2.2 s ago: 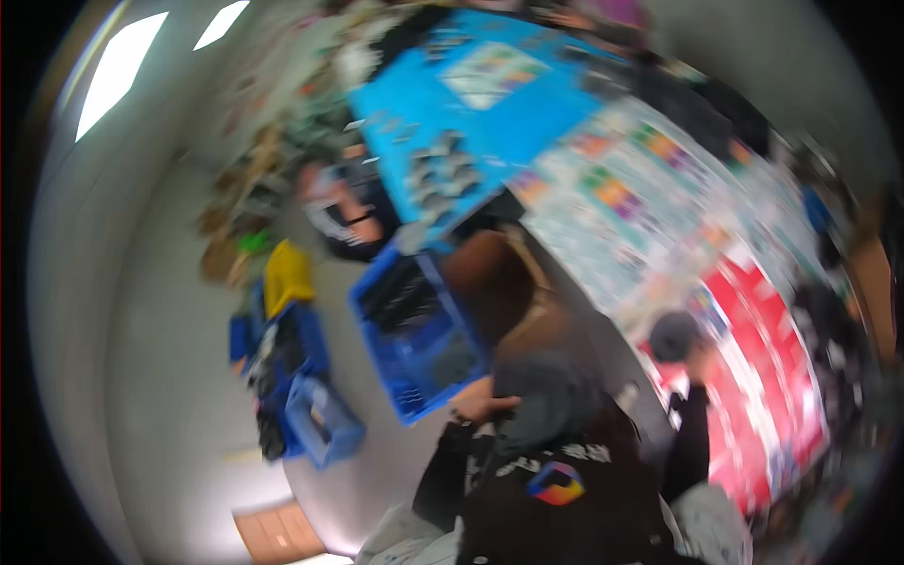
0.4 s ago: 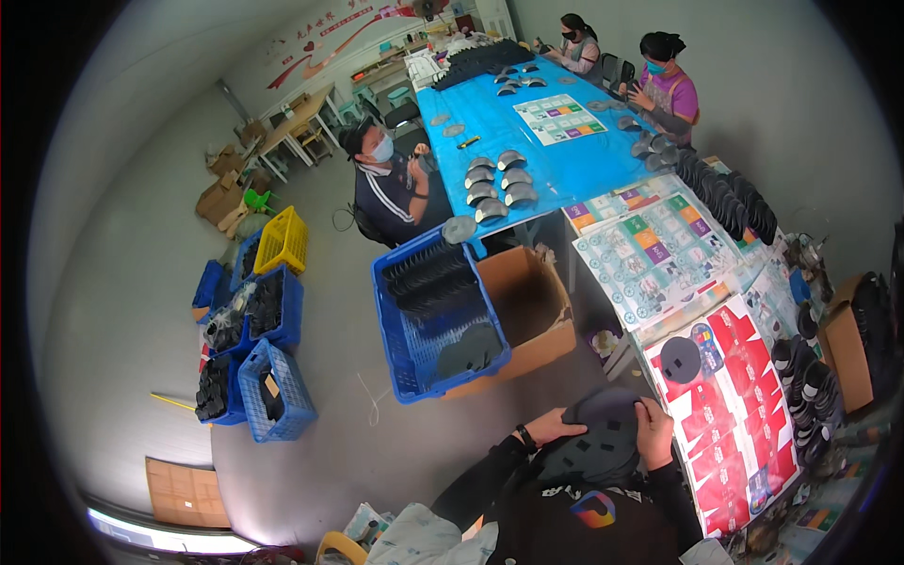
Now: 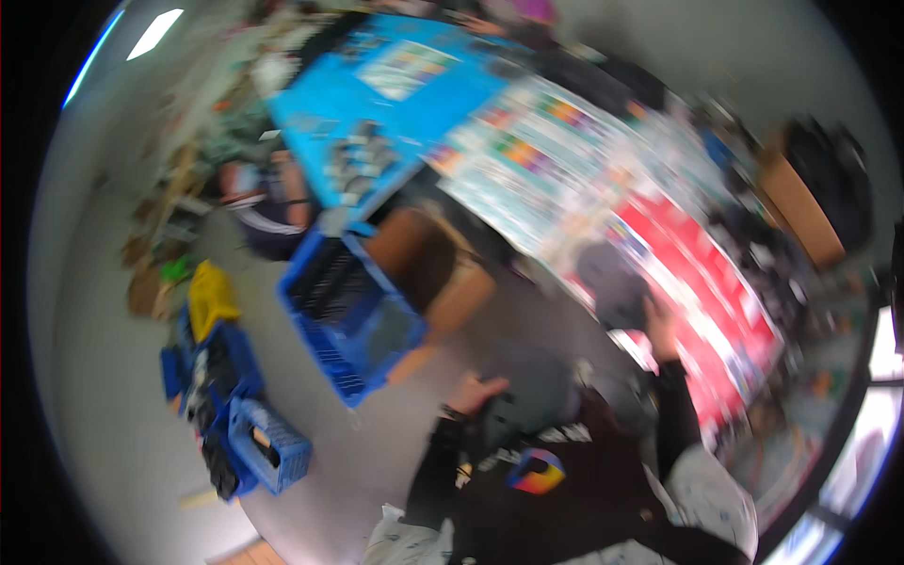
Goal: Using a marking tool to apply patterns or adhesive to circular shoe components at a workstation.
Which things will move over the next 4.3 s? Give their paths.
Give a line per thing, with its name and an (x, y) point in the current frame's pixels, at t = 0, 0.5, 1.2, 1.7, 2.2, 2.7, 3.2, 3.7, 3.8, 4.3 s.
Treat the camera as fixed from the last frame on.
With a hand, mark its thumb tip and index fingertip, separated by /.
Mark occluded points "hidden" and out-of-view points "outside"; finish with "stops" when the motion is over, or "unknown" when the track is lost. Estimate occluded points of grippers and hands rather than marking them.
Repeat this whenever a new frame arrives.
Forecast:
stack of dark gray fabric discs: (528, 395) (511, 396) (516, 392) (526, 401) (533, 405) (560, 399) (568, 398) stops
dark gray fabric disc: hidden hidden hidden hidden (666, 362) (663, 342) (661, 340) (659, 340) (659, 340) (671, 342)
left hand: (502, 382)/(494, 379) (493, 385)/(491, 374) (496, 377)/(500, 370) (511, 381)/(517, 375) (517, 393)/(524, 382) (544, 390)/(548, 376) (552, 391)/(556, 375) (550, 396)/(554, 380) (551, 396)/(553, 381) (548, 384)/(553, 378)
right hand: (645, 307)/(648, 298) (655, 309)/(652, 309) (643, 303)/(653, 297) (544, 357)/(554, 348) (683, 363)/(681, 361) (682, 342)/(679, 340) (678, 340)/(676, 339) (665, 334)/(670, 333) (667, 333)/(671, 332) (594, 376)/(599, 360)

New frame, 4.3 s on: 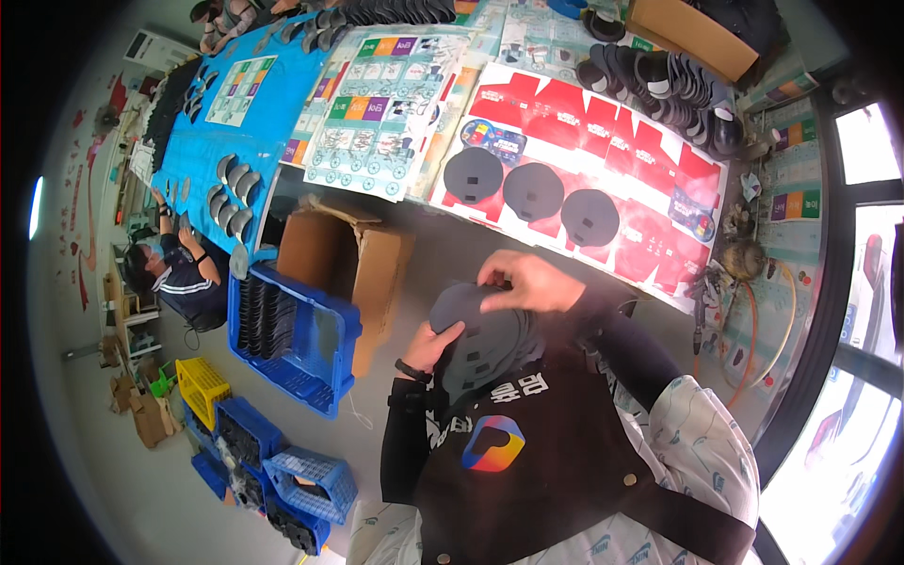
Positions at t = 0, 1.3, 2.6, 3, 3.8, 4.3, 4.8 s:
stack of dark gray fabric discs: (483, 339) (419, 305) (404, 331) (406, 359) (429, 355) (444, 330) (463, 279)
dark gray fabric disc: hidden hidden hidden hidden hidden (444, 264) (527, 177)
left hand: (460, 323)/(466, 314) (402, 314)/(401, 301) (385, 308)/(377, 283) (381, 339)/(379, 321) (404, 344)/(410, 338) (421, 302)/(425, 294) (440, 281)/(441, 271)
right hand: (490, 301)/(490, 280) (523, 116)/(525, 117) (209, 351)/(174, 305) (239, 418)/(240, 390) (375, 322)/(368, 298) (449, 228)/(449, 223) (552, 157)/(549, 161)

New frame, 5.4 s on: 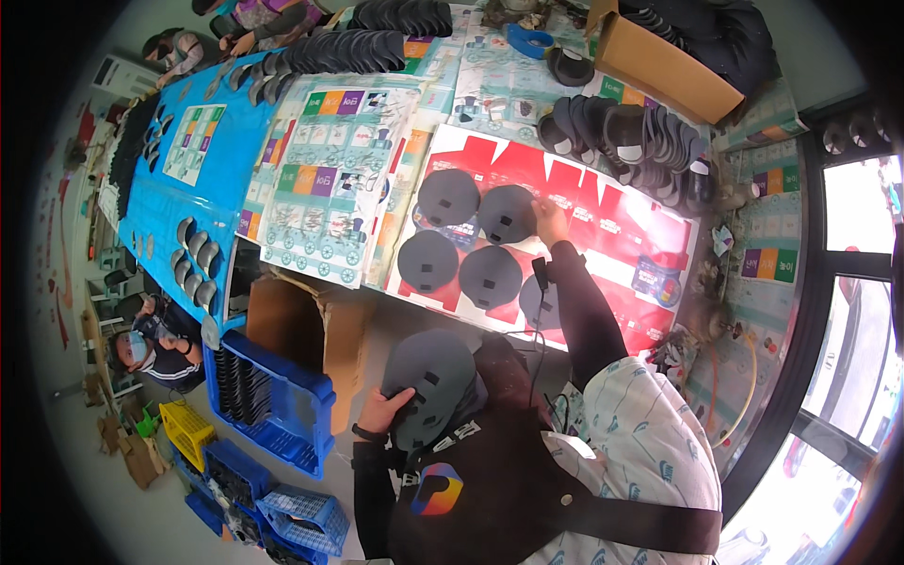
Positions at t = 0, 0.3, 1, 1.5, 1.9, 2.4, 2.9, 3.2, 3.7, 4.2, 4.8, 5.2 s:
stack of dark gray fabric discs: (429, 386) (432, 384) (429, 415) (407, 446) (421, 488) (444, 450) (447, 437) (435, 436) (448, 434) (466, 425) (484, 465) (466, 458)
dark gray fabric disc: hidden hidden hidden hidden hidden hidden (528, 304) (577, 239) stops
dark gray fabric disc: hidden hidden hidden hidden hidden hidden hidden hidden hidden hidden (497, 434) (615, 359)
left hand: (411, 391)/(412, 384) (415, 388)/(417, 380) (407, 420)/(408, 405) (394, 461)/(391, 441) (378, 467)/(373, 448) (430, 441)/(434, 426) (428, 435)/(424, 416) (421, 432)/(414, 414) (434, 428)/(433, 414) (442, 413)/(445, 405) (467, 471)/(470, 435) (453, 466)/(453, 436)
right hand: (533, 201)/(537, 201) (538, 203)/(540, 200) (401, 401)/(366, 360) outside outside (434, 426)/(432, 415) (549, 293)/(549, 292) (601, 235)/(594, 233) (586, 225)/(583, 228) (536, 317)/(533, 298) (514, 415)/(517, 406) (630, 344)/(635, 325)

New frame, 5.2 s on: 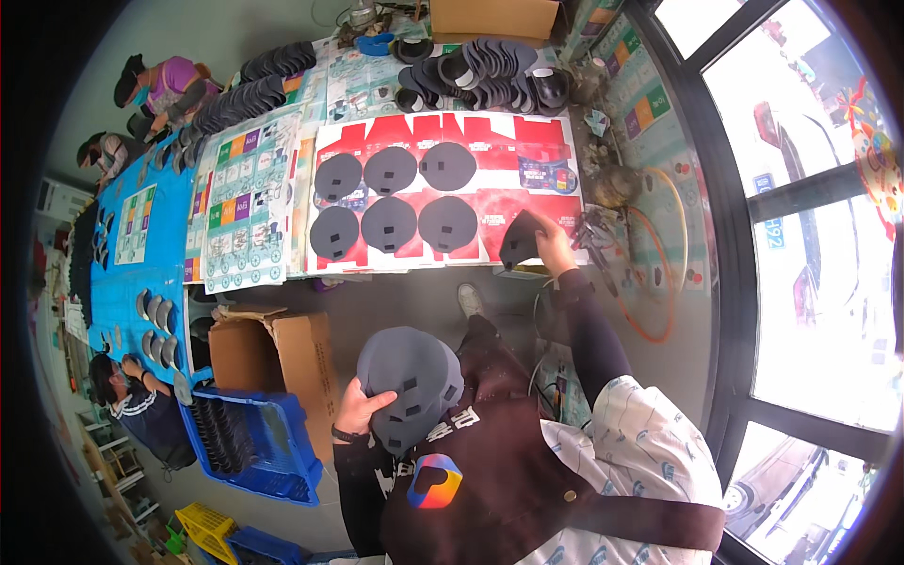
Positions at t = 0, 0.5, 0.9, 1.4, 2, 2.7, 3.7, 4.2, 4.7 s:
stack of dark gray fabric discs: (408, 386) (404, 359) (406, 342) (404, 334) (404, 331) (413, 328) (401, 333) (410, 317) (418, 314)
dark gray fabric disc: (523, 240) (510, 225) stops
left hand: (394, 396)/(388, 367) (390, 366)/(383, 342) (393, 349)/(385, 324) (389, 342)/(382, 316) (389, 339)/(384, 314) (393, 331)/(394, 316) (383, 343)/(376, 320) (383, 310)/(388, 307) (395, 321)/(396, 311)
right hand: (537, 228)/(531, 208) (527, 220)/(523, 205) (521, 221)/(520, 214) (519, 221)/(517, 212) (519, 214)/(529, 207) (398, 275)/(400, 266) (521, 163)/(524, 169) (441, 230)/(439, 228) (427, 268)/(431, 251)

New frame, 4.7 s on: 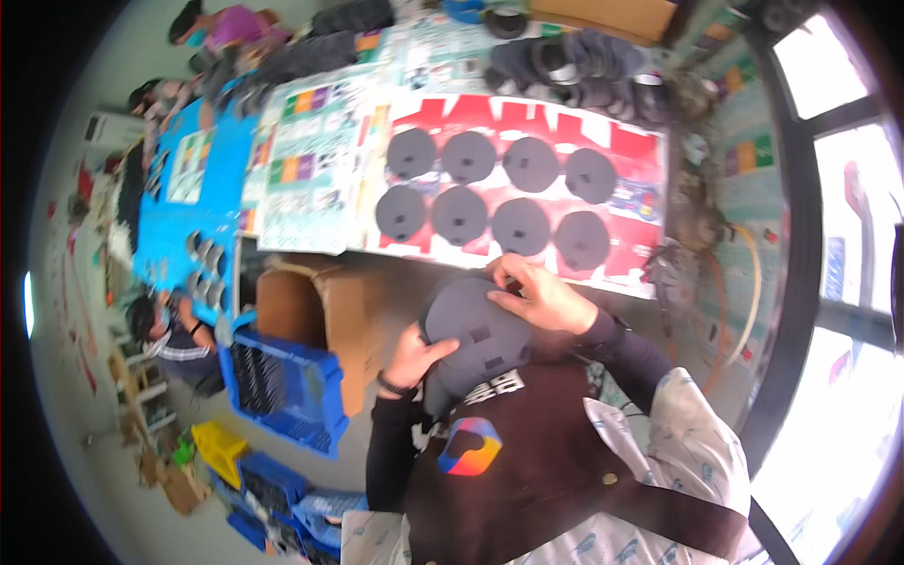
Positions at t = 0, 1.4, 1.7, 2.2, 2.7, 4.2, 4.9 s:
stack of dark gray fabric discs: (475, 339) (486, 319) (480, 315) (326, 389) (310, 414) (313, 386) (311, 389)
left hand: (450, 338)/(453, 325) (468, 338)/(467, 313) (464, 338)/(464, 313) (327, 384)/(319, 379) (310, 414)/(310, 416) (312, 386)/(314, 386) (415, 395)/(418, 396)
right hand: (492, 299)/(500, 282) (651, 222)/(651, 220) (654, 227)/(656, 225) (571, 212)/(570, 207) (306, 498)/(301, 515) (316, 503)/(320, 506) (647, 271)/(657, 256)

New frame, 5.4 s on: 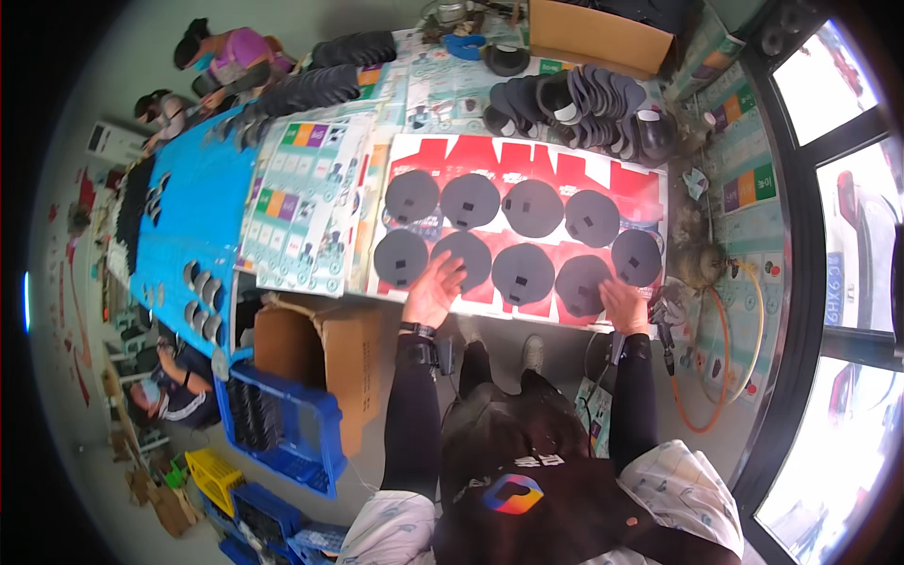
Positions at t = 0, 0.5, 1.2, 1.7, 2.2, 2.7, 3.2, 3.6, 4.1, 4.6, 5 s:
adhesive spray gun with hose: (664, 311) (664, 311) (664, 311) (664, 311) (663, 311) (598, 326) (421, 344) (413, 308) (416, 286) (409, 303) (415, 301)
left hand: (430, 271)/(444, 259) (462, 193)/(469, 191) (397, 254)/(410, 248) (398, 407)/(404, 395) (391, 422)/(396, 411) (332, 388)/(341, 380) (305, 402)/(298, 391) (243, 452)/(199, 429) (136, 379)/(141, 383) (162, 358)/(164, 356) (160, 363)/(156, 361)
right hand: (633, 285)/(615, 279) (635, 231)/(624, 222) (599, 268)/(597, 263) (646, 306)/(670, 297) (656, 304)/(676, 301) (622, 321)/(621, 309) (486, 325)/(482, 317) (470, 294)/(466, 286) (472, 271)/(468, 270) (468, 281)/(459, 276) (471, 281)/(463, 276)

